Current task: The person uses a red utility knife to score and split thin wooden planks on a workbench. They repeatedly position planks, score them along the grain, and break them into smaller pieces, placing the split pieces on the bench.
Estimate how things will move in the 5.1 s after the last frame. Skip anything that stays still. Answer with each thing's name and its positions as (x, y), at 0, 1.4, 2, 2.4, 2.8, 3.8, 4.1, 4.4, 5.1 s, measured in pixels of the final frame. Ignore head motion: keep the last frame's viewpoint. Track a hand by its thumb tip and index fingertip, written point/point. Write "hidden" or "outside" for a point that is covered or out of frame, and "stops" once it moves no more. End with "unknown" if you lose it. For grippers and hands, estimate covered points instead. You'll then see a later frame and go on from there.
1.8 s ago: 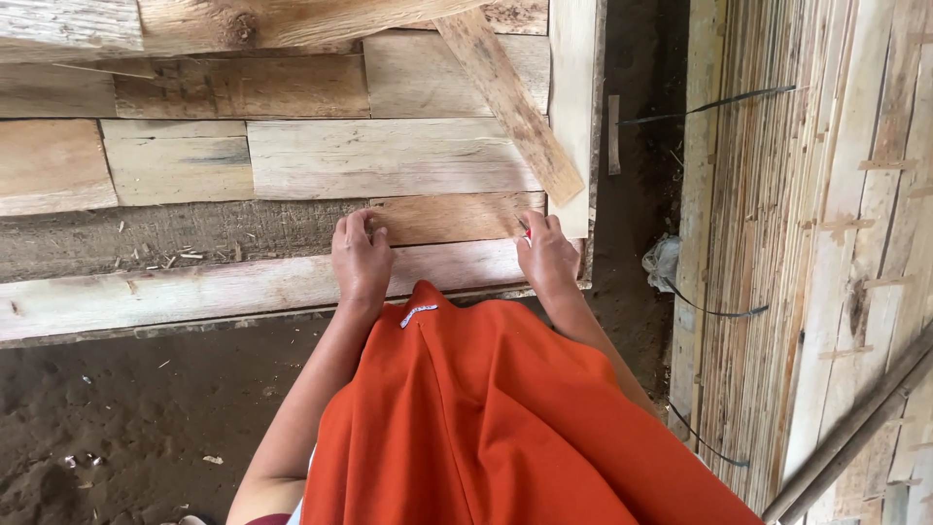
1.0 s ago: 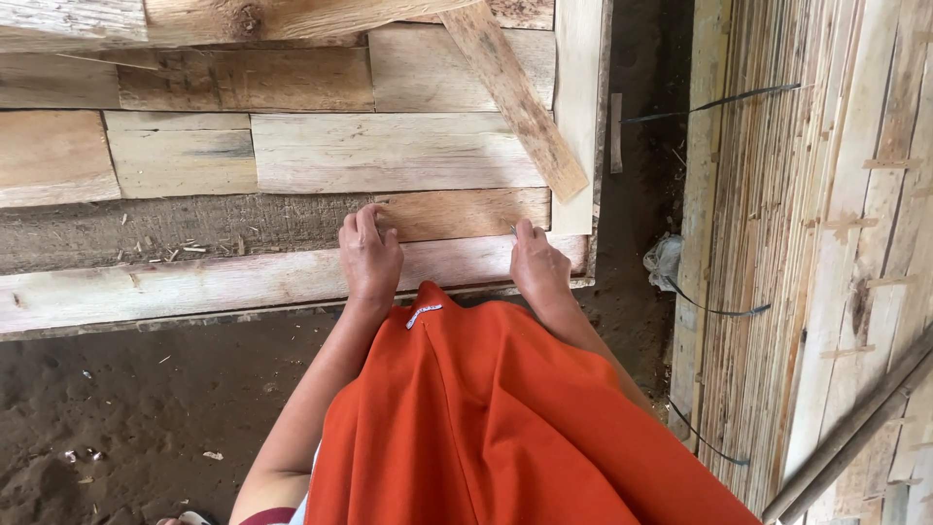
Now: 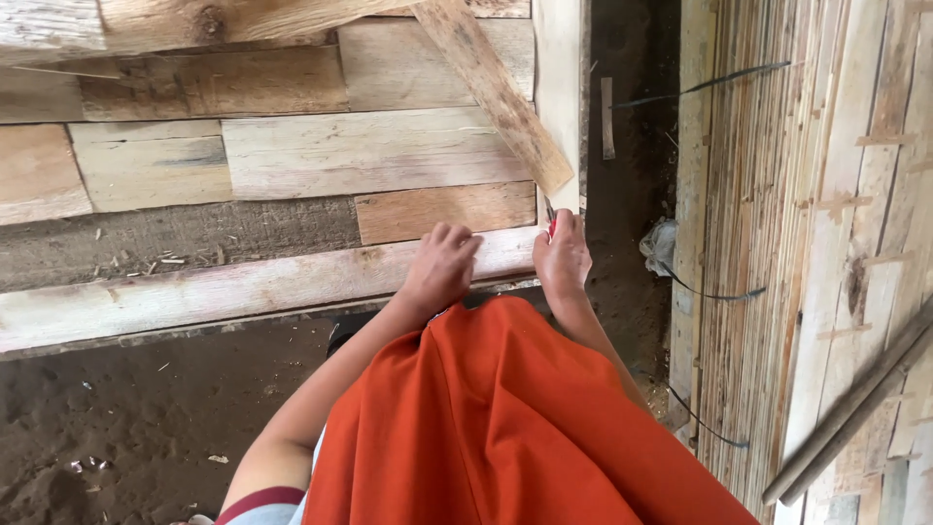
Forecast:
red utility knife: (553, 226) (507, 222) (509, 222) (533, 223) (567, 231) (496, 225) (494, 222) (496, 219) (456, 211)
left hand: (469, 262)/(479, 245) (442, 230)/(429, 196) (444, 233)/(430, 197) (456, 237)/(445, 196) (507, 267)/(515, 226) (451, 235)/(431, 194) (453, 237)/(433, 195) (454, 237)/(434, 195) (442, 248)/(438, 198)
right hand: (544, 237)/(552, 226) (498, 228)/(505, 202) (501, 231)/(507, 201) (530, 232)/(533, 219) (560, 239)/(568, 228) (487, 226)/(487, 200) (486, 227)/(487, 199) (487, 224)/(488, 200) (451, 220)/(451, 202)

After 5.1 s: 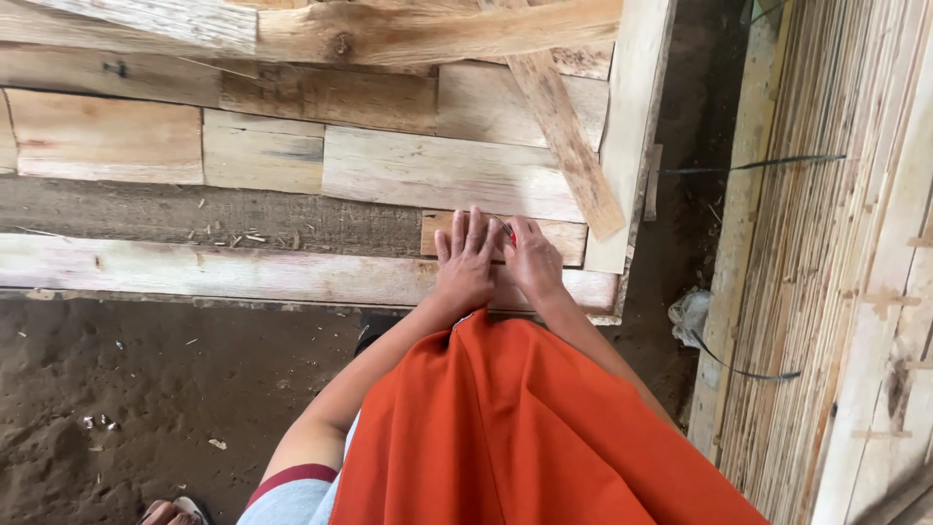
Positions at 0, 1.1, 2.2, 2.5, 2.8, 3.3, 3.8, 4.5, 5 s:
red utility knife: (512, 239) (253, 66) (268, 114) (300, 145) (361, 194) (387, 240) (374, 274) (388, 245) (522, 226)
weathered grey ridged plank: (146, 12) outside (65, 4) (94, 63) (193, 155) (241, 228) (248, 239) (252, 234) (263, 231)
left hand: (492, 271)/(496, 225) (215, 133)/(222, 113) (181, 67)/(204, 80) (177, 106)/(199, 106) (247, 206)/(263, 218) (289, 260)/(284, 205) (307, 269)/(297, 209) (319, 251)/(308, 205) (468, 251)/(486, 222)
right hand: (506, 246)/(508, 230) (243, 75)/(239, 30) (246, 73)/(260, 64) (276, 114)/(286, 97) (337, 170)/(344, 153) (363, 226)/(369, 210) (360, 237)/(370, 236) (370, 242)/(384, 247) (506, 228)/(521, 215)

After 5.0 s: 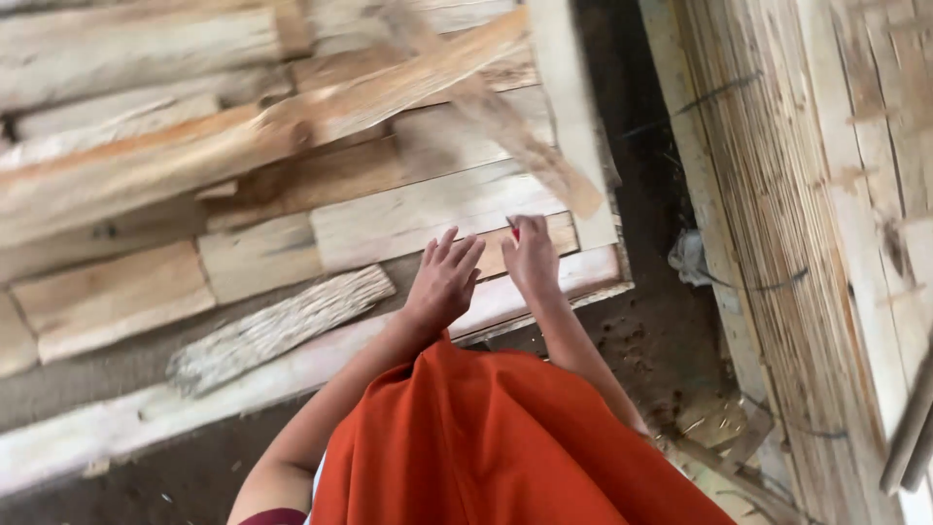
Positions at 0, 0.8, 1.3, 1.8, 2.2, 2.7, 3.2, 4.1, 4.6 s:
red utility knife: (516, 233) (583, 191) (580, 221) (479, 285) (410, 352) (388, 381) (393, 402) stops
long narrow tan wooden strip: (488, 109) (517, 117) (520, 87) (423, 198) (358, 287) (338, 321) (336, 322) (345, 329) (343, 326)
left hand: (477, 273)/(484, 242) (538, 190)/(527, 184) (565, 171)/(538, 166) (462, 277)/(471, 290) (313, 333)/(301, 305) (318, 336)/(302, 300) (317, 337)/(306, 301) (345, 332)/(321, 282) (347, 335)/(321, 284)
right hand: (503, 241)/(511, 225) (576, 211)/(589, 182) (550, 243)/(579, 211) (454, 298)/(476, 244) (377, 370)/(409, 314) (369, 396)/(391, 354) (355, 403)/(377, 351) stops

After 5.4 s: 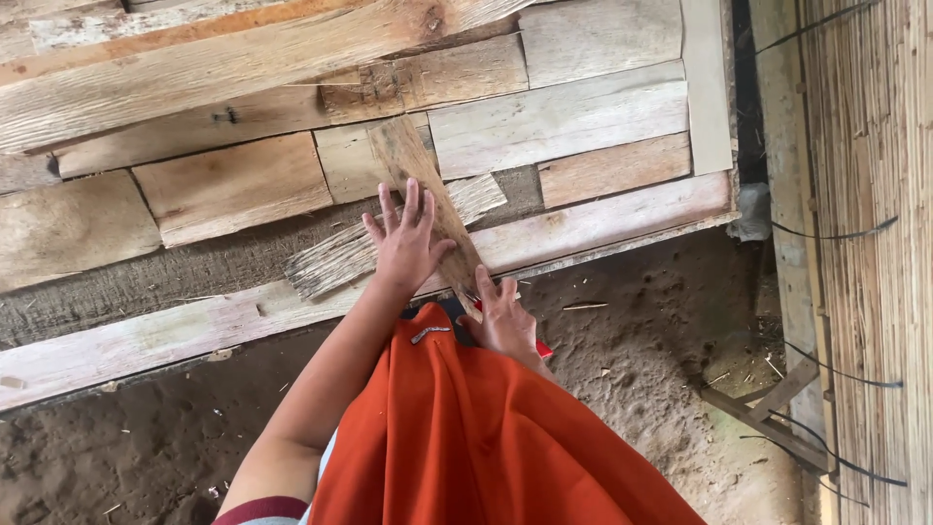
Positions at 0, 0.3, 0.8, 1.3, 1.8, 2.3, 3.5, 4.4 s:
red utility knife: (499, 319) (502, 254) (458, 216) (461, 226) (465, 236) (466, 242) (458, 228) (452, 203)
long narrow tan wooden strip: (445, 230) (451, 244) stops
left hand: (456, 245)/(429, 194) (453, 245)/(428, 195) (444, 234)/(433, 195) (450, 224)/(436, 195) (447, 236)/(433, 193) (450, 236)/(433, 193) (444, 233)/(435, 194) (451, 231)/(436, 194)
right hand: (463, 320)/(482, 268) (496, 261)/(502, 252) (451, 221)/(460, 220) (446, 218)/(451, 216) (455, 245)/(467, 243) (467, 257)/(472, 254) (462, 241)/(465, 238) (455, 224)/(463, 221)

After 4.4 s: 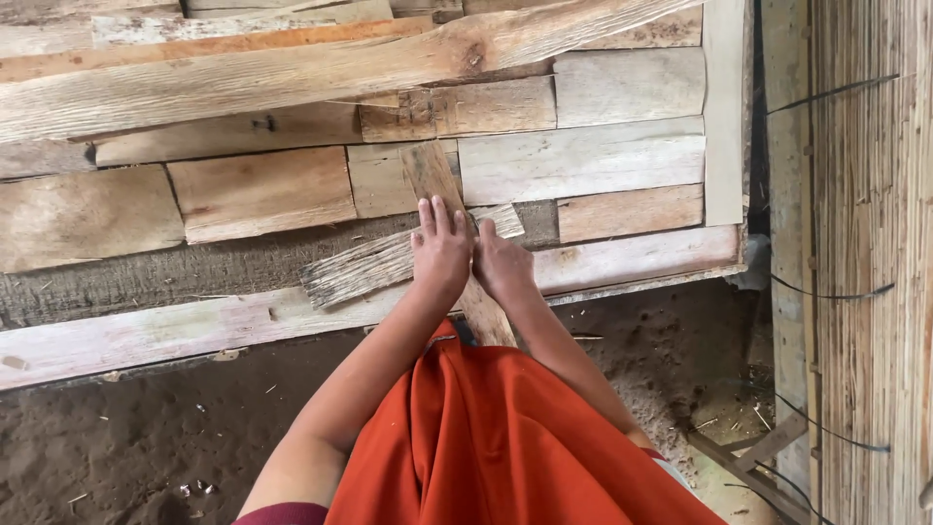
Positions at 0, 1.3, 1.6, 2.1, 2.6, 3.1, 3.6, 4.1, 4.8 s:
red utility knife: (475, 227) (488, 270) (485, 237) (475, 226) (476, 230) (479, 245) (487, 266) (481, 234) (477, 241)
right hand: (476, 248)/(483, 245) (492, 284)/(496, 284) (482, 253)/(488, 254) (469, 236)/(475, 237) (469, 240)/(478, 242) (474, 262)/(482, 257) (493, 285)/(493, 279) (483, 254)/(488, 248) (478, 258)/(481, 257)

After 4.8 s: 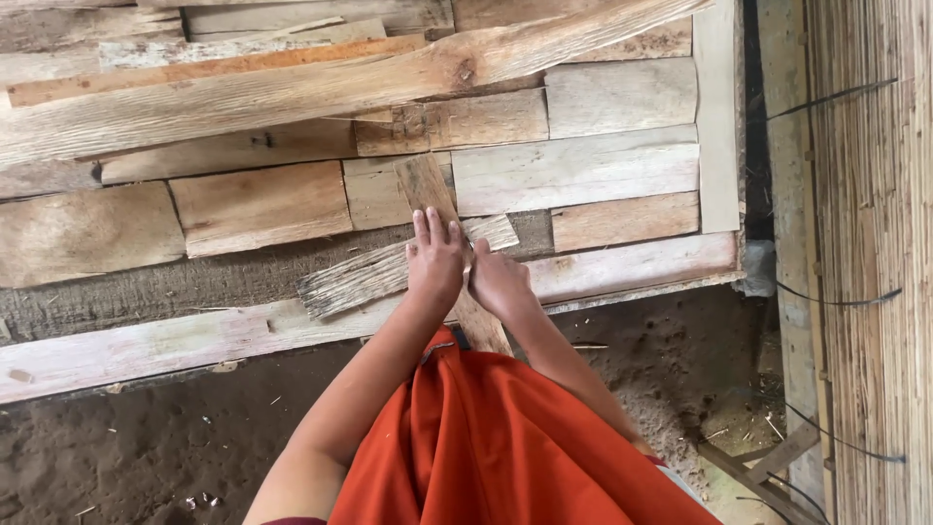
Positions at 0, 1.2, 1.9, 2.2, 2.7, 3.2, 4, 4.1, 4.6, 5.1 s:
red utility knife: (472, 251) (469, 240) (476, 269) (478, 270) (493, 277) (512, 286) (538, 255) (538, 255) (533, 282) (533, 302)
long narrow tan wooden strip: (462, 281) (462, 283) (461, 281) (461, 280) (465, 287) (483, 264) (550, 229) stops
weathered grey ridged plank: (408, 265) (409, 266) (408, 266) (411, 267) (411, 267) (412, 267) (410, 269) (408, 273) (428, 274) (469, 295)
left hand: (458, 261)/(453, 228) (458, 256)/(453, 228) (460, 269)/(451, 227) (461, 269)/(452, 227) (461, 267)/(455, 227) (435, 275)/(426, 220) (437, 274)/(438, 233) (439, 271)/(442, 238) (443, 271)/(447, 259) (497, 298)/(485, 302)
right hand: (473, 267)/(477, 266) (463, 248)/(470, 250) (480, 287)/(482, 280) (482, 287)/(484, 282) (471, 285)/(489, 287) (487, 311)/(516, 290) (523, 243)/(539, 212) (524, 242)/(538, 205) (504, 259)/(505, 230) (492, 249)/(497, 247)

